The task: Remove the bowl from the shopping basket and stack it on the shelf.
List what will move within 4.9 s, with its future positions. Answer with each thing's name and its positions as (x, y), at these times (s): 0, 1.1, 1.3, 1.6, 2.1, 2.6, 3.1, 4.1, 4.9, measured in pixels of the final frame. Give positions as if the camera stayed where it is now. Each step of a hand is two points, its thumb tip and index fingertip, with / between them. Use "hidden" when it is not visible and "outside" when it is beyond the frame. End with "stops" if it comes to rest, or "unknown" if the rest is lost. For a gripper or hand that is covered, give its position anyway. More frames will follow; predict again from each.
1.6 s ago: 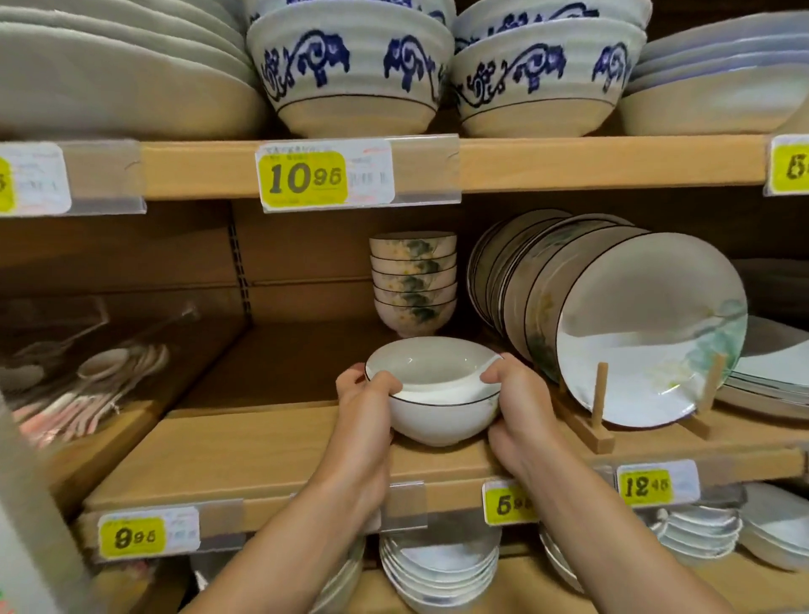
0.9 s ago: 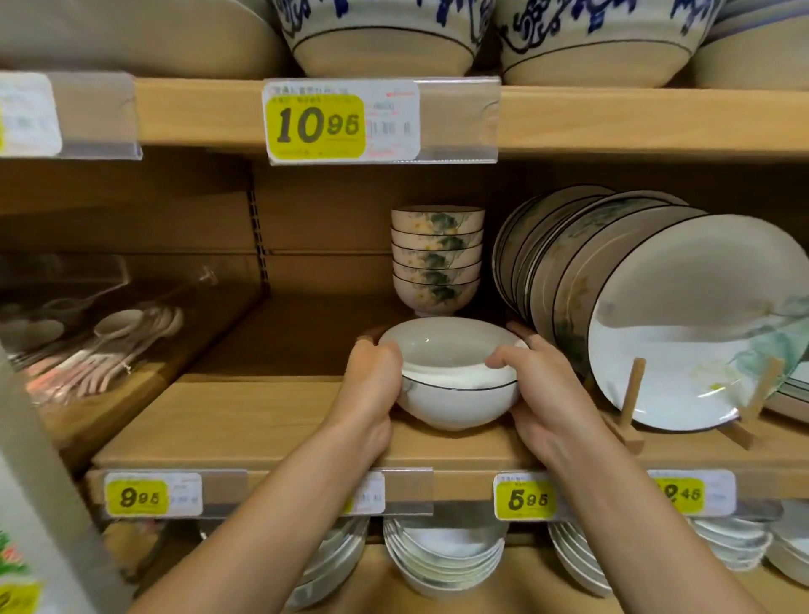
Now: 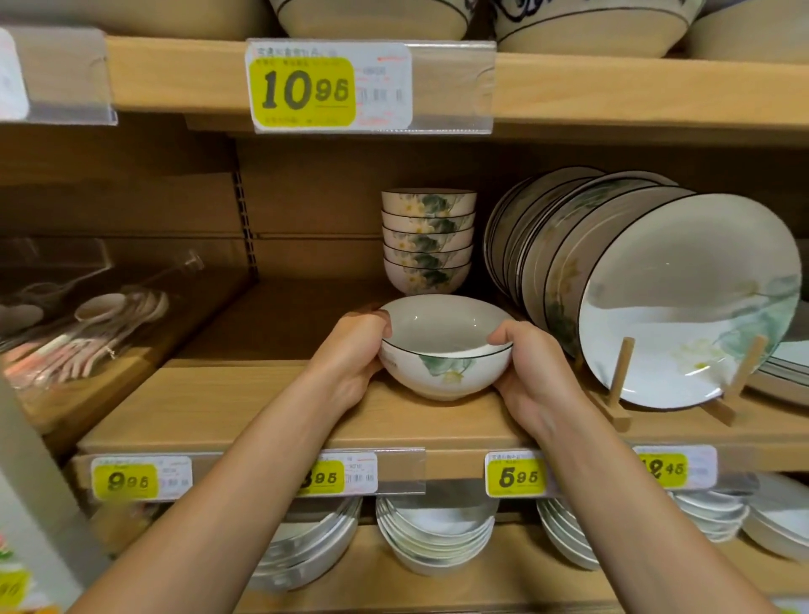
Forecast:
white floral bowl with dark rim: (444, 346) (433, 350) (434, 353) (437, 351) (437, 336) (433, 310) (433, 308) (440, 309) (440, 309)
left hand: (387, 334)/(394, 312) (386, 352)/(391, 324) (385, 352)/(399, 330) (389, 348)/(392, 327) (399, 338)/(394, 309) (402, 311)/(399, 290) (395, 307)/(398, 292) (202, 546)/(243, 499) unknown
right hand: (486, 349)/(478, 329) (485, 342)/(481, 320) (488, 315)/(479, 312) (497, 320)/(484, 319) (490, 326)/(480, 324) (479, 303)/(478, 289) (479, 299)/(476, 289) (412, 444)/(380, 446) outside

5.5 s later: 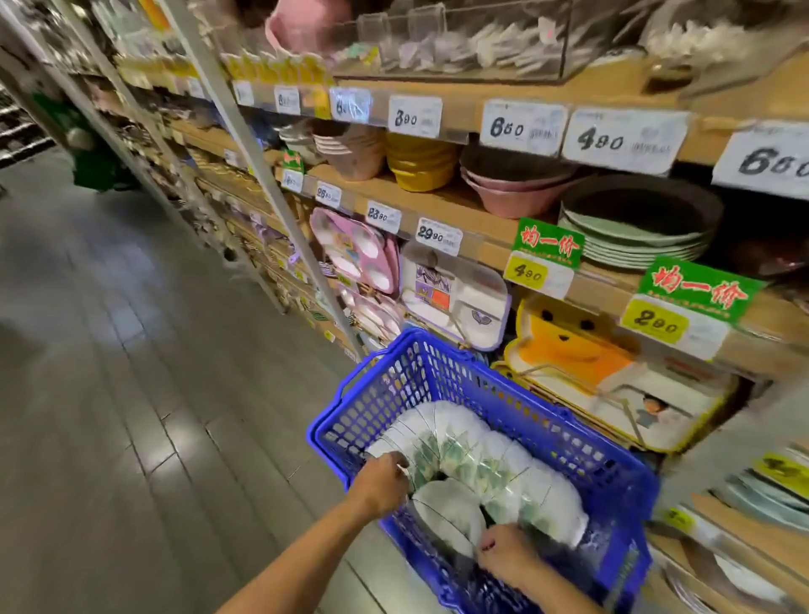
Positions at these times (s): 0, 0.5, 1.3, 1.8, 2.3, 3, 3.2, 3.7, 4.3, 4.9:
white floral bowl with dark rim: (444, 519) (447, 538) (446, 520) (451, 516) (450, 510) (515, 395) (631, 452) hidden hidden hidden
left hand: (400, 478)/(405, 464) (424, 516)/(427, 491) (425, 520)/(436, 463) (419, 465)/(446, 452) (450, 450)/(451, 443) (495, 308)/(536, 296) (587, 292)/(664, 315) unknown
right hand: (482, 561)/(480, 565) (446, 549)/(462, 565) (454, 509)/(454, 535) (467, 480)/(478, 504) (484, 484)/(486, 468) (619, 409)/(608, 385) outside unknown

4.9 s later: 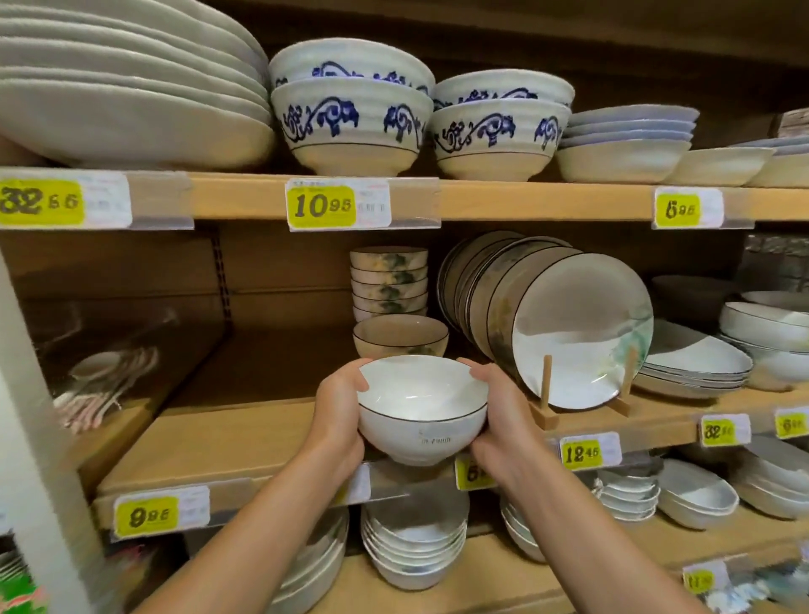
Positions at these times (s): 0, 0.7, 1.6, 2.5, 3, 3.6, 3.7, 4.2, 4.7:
white floral bowl with dark rim: (421, 409) (403, 401) (404, 398) (401, 402) (409, 398) (426, 395) (428, 385) (402, 289) (399, 316)
left hand: (370, 385)/(388, 364) (364, 382)/(398, 371) (381, 411)/(380, 378) (369, 386)/(378, 377) (372, 395)/(387, 377) (432, 449)/(366, 366) (432, 436)/(374, 354) (386, 290)/(374, 272) (381, 309)/(367, 302)
right hand: (467, 375)/(451, 361) (451, 378)/(426, 363) (451, 372)/(431, 361) (452, 377)/(424, 366) (457, 386)/(437, 359) (470, 433)/(466, 361) (468, 428)/(465, 349) (436, 264)/(433, 283) (431, 286)/(438, 289)

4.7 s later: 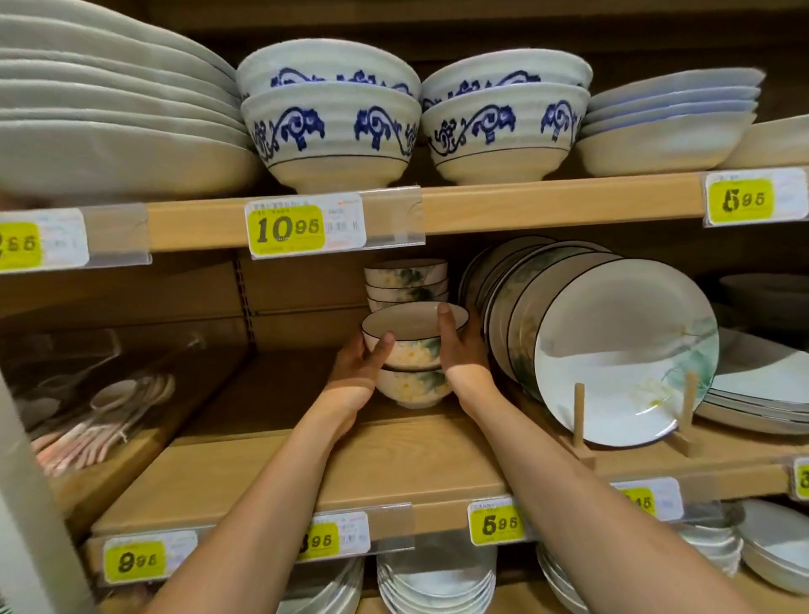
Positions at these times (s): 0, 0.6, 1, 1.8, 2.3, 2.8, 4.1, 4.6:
left hand: (390, 330)/(379, 322) (389, 339)/(382, 334) (387, 345)/(377, 338) (378, 346)/(388, 343) (380, 347)/(392, 346) outside outside outside
right hand: (444, 304)/(455, 305) (446, 310)/(453, 316) (446, 314)/(452, 318) (444, 351)/(434, 382) (435, 359)/(438, 385) (175, 587)/(120, 613) outside outside

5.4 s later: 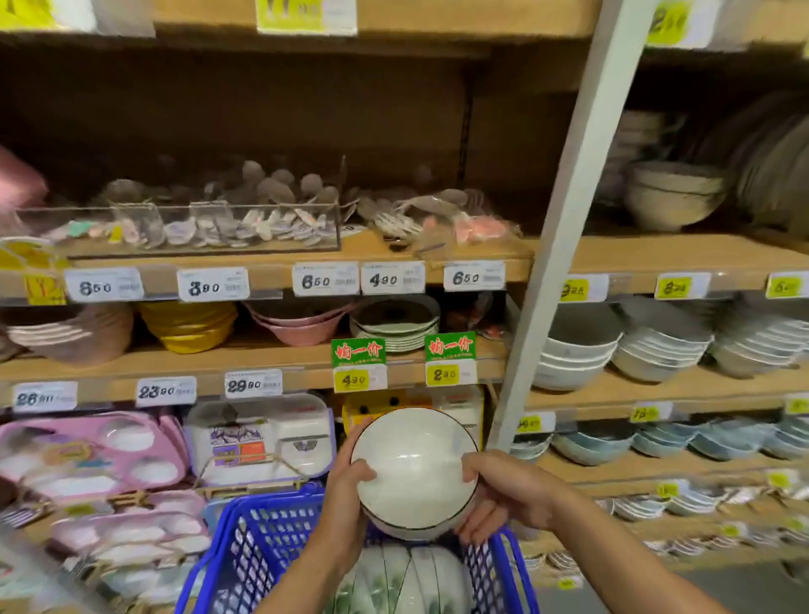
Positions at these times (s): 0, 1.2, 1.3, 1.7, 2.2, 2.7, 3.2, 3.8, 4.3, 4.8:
white floral bowl with dark rim: (415, 472) outside outside (760, 228) (777, 220) (792, 217) (787, 217) (779, 220) stops
left hand: (376, 477)/(378, 421) (749, 236)/(729, 199) (738, 224)/(722, 191) (703, 223)/(704, 195) (715, 217)/(678, 200) (714, 220)/(731, 206) (733, 228)/(701, 213) (740, 226)/(713, 213) (753, 222)/(708, 206) (711, 222)/(743, 216)
right hand: (465, 486)/(453, 495) outside/(801, 224) outside/(790, 215) (779, 218)/(751, 208) (763, 216)/(753, 206) (755, 216)/(721, 208) (753, 215)/(730, 209) (760, 222)/(732, 208) (759, 222)/(732, 206) (767, 221)/(746, 205)

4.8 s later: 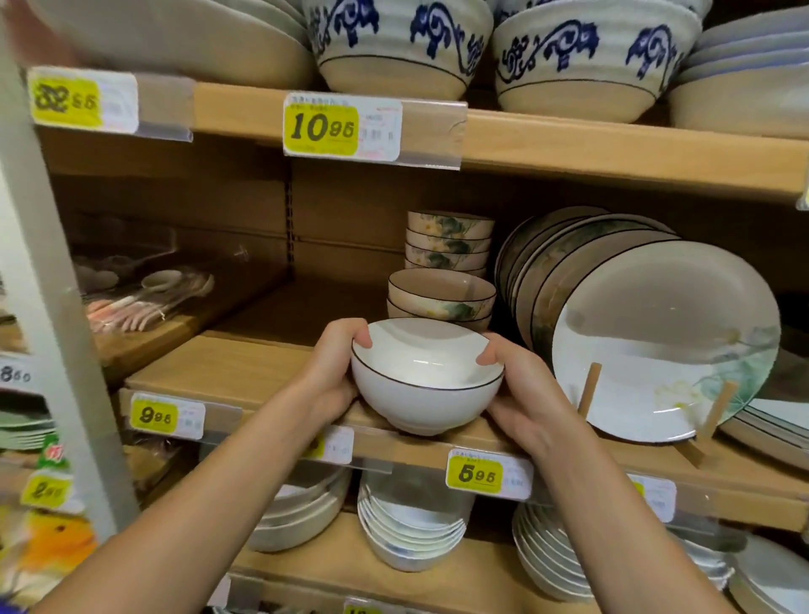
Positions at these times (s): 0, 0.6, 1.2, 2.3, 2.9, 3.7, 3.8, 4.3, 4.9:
white floral bowl with dark rim: (426, 376) (427, 373) (414, 366) (438, 262) (441, 277) (441, 275) (441, 275) (441, 275) hidden
left hand: (372, 356)/(386, 357) (375, 367)/(400, 344) (392, 398)/(377, 325) (424, 269)/(417, 240) (426, 279)/(423, 261) (366, 267)/(370, 261) (353, 281)/(358, 269) (112, 551)/(159, 538) outside
right hand: (479, 369)/(457, 341) (470, 371)/(445, 337) (442, 427)/(471, 338) (450, 245)/(498, 233) (459, 254)/(489, 261) (498, 286)/(473, 300) (499, 305)/(477, 301) (356, 514)/(321, 509) outside

